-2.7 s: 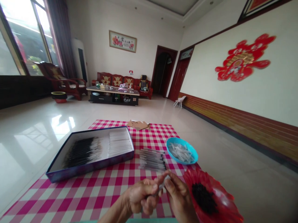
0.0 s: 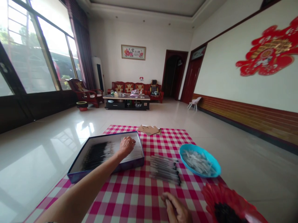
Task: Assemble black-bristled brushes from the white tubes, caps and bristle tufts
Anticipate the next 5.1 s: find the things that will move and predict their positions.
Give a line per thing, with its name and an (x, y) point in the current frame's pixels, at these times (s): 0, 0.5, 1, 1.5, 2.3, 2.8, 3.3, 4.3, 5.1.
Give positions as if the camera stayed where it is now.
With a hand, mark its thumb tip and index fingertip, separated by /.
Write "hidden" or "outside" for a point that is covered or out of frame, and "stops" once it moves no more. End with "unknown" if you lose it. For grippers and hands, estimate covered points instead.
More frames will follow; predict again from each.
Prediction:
translucent white tube: (165, 179) (165, 179) (166, 183) (165, 191) (150, 192) (150, 193) (152, 189) (150, 189) (149, 190)
small black tip: hidden hidden (179, 186) (178, 192) (170, 193) (169, 195) (169, 191) (169, 193) (207, 189)
left hand: (135, 142)/(136, 142) (159, 182)/(158, 184) (162, 185)/(162, 188) (159, 190)/(160, 193) (164, 195)/(165, 198) (165, 196)/(165, 198) (163, 192)/(166, 194) (164, 192)/(164, 196) (163, 191)/(164, 194)
right hand: (167, 200)/(164, 195) (174, 196)/(170, 191) (184, 194)/(184, 184) (175, 194)/(175, 190) (173, 196)/(170, 192) (174, 194)/(171, 198) (173, 192)/(169, 192) (171, 193)/(168, 191) (215, 198)/(207, 190)

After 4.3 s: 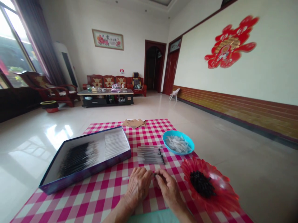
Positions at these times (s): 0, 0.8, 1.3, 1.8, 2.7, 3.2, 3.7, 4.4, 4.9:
translucent white tube: (138, 177) (137, 177) (139, 177) (134, 178) (110, 161) (117, 162) (125, 163) (151, 172) (154, 177)
thin black stick insert: hidden hidden hidden (169, 164) (128, 152) hidden hidden hidden hidden
small black tip: (155, 175) (185, 163) hidden hidden hidden hidden hidden hidden hidden
left hand: (151, 175)/(151, 178) (150, 175)/(151, 177) (152, 177)/(154, 177) (146, 172)/(148, 173) (122, 158)/(124, 159) unknown
right hand: (157, 174)/(154, 173) (190, 168)/(185, 164) (161, 177)/(156, 174) (188, 165)/(185, 164) unknown

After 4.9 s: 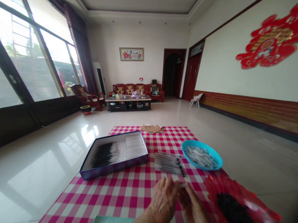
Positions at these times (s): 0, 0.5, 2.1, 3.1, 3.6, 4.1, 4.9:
translucent white tube: (172, 188) (172, 193) (167, 193) (133, 142) (133, 143) (133, 143) hidden
small clear cap: (183, 185) (179, 188) (196, 147) hidden hidden hidden hidden
left hand: (176, 191)/(180, 184) (176, 190)/(175, 205) (171, 192)/(173, 196) (138, 144)/(139, 144) (138, 144)/(139, 144) (137, 144)/(139, 144) (169, 183)/(171, 173)
right hand: (186, 187)/(184, 184) (184, 185)/(180, 182) (195, 148)/(192, 143) unknown

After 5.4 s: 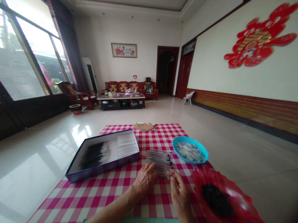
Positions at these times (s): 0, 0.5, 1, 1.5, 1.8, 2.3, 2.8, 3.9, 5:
translucent white tube: (159, 174) (159, 173) (149, 181) (149, 180) (147, 181) (146, 182) (146, 182) (143, 183) (141, 181)
small black tip: hidden hidden hidden hidden (162, 179) (161, 180) (161, 179) (192, 171) hidden
left hand: (157, 175)/(157, 177) (153, 174)/(155, 175) (157, 182)/(159, 182) (158, 182)/(158, 186) (157, 182)/(157, 186) (157, 181)/(158, 186) (157, 182)/(156, 186) (155, 179)/(160, 178) (155, 179)/(156, 180)
right hand: (172, 176)/(171, 171) (179, 175)/(177, 168) (167, 177)/(164, 180) (164, 179)/(160, 178) (163, 182)/(160, 176) (164, 180)/(161, 178) (164, 179)/(161, 177) (194, 173)/(191, 170) (186, 171)/(183, 171)

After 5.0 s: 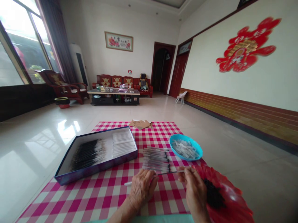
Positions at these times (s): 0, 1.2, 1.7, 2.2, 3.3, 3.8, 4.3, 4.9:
translucent white tube: (141, 180) (90, 155) (67, 156) (130, 171) (156, 180) (160, 185) (159, 180) (163, 189)
thin black stick insert: (169, 173) (113, 146) (80, 150) hidden hidden hidden hidden hidden
small clear cap: hidden hidden hidden hidden (165, 179) (167, 182) (167, 177) (170, 183)
left hand: (155, 178)/(156, 179) (109, 148)/(111, 150) (84, 152)/(85, 155) (130, 145)/(137, 159) (159, 180)/(159, 184) (164, 183)/(161, 195) (159, 181)/(162, 184) (165, 187)/(162, 197)

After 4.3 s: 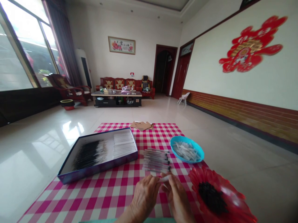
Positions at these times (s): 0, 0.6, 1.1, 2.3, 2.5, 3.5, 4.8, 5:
translucent white tube: (158, 181) (162, 190) (163, 183) (154, 187) (154, 182) (129, 146) hidden hidden
translucent white tube: hidden hidden hidden hidden hidden (156, 170) (156, 172) (147, 176)
small clear cap: (166, 178) (169, 184) (170, 178) (176, 145) hidden hidden hidden hidden
left hand: (158, 182)/(161, 186) (163, 189)/(161, 198) (168, 183)/(171, 182) (156, 185)/(156, 189) (155, 184)/(158, 187) (136, 147)/(138, 147) (153, 175)/(154, 178) (156, 177)/(157, 179)
right hand: (171, 176)/(166, 172) (172, 179)/(167, 178) (174, 176)/(171, 174) (177, 145)/(176, 142) (162, 169)/(160, 164) (165, 177)/(162, 171) (165, 174)/(163, 171) (164, 174)/(161, 175)

